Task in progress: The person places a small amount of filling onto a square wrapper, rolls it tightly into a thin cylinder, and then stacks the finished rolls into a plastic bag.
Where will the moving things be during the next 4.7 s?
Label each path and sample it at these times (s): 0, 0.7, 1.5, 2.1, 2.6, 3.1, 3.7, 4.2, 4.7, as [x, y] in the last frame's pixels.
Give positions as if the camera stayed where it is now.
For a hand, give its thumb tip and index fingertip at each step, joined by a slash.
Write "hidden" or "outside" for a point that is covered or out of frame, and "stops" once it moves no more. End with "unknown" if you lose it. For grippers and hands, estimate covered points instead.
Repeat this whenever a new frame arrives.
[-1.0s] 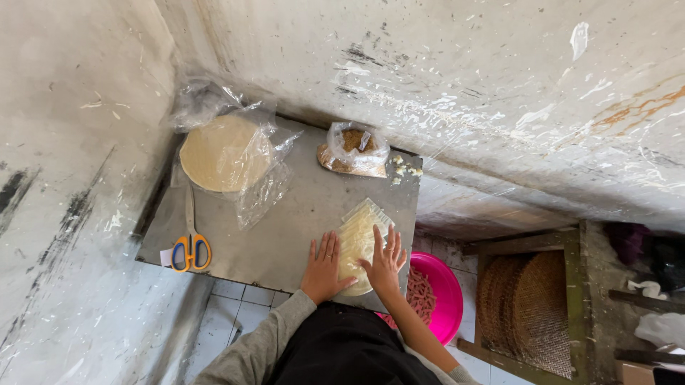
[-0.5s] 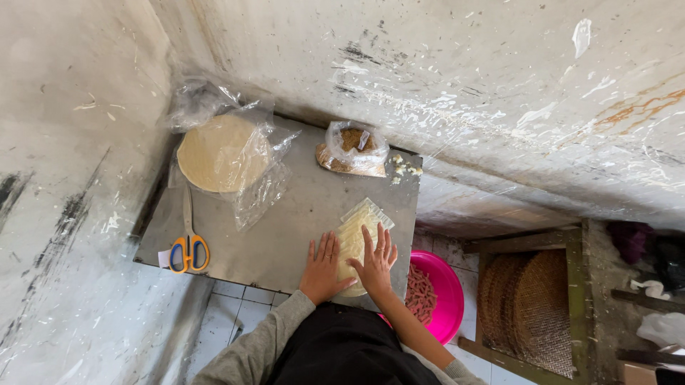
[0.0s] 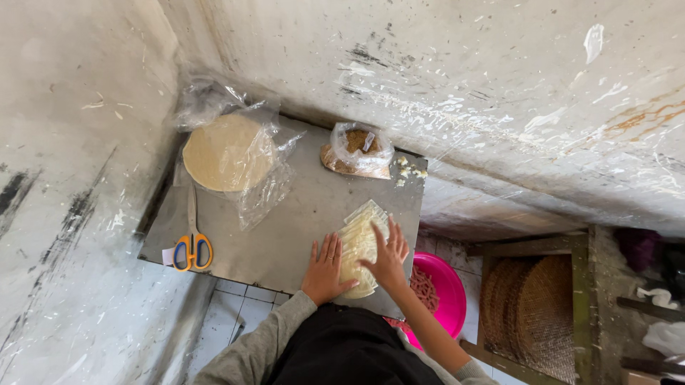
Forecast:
left hand: [358, 282]/[337, 240] [357, 284]/[337, 241] [360, 282]/[339, 240] [363, 285]/[341, 243] [362, 285]/[341, 242] [359, 286]/[338, 243] [356, 293]/[336, 244] [340, 264]/[334, 238] [340, 280]/[337, 244]
right hand: [356, 263]/[373, 223] [354, 240]/[377, 209] [357, 226]/[371, 202] [404, 185]/[443, 171] [419, 189]/[462, 170] [363, 270]/[390, 228] [377, 281]/[400, 248] [353, 296]/[359, 271] [368, 285]/[381, 269]

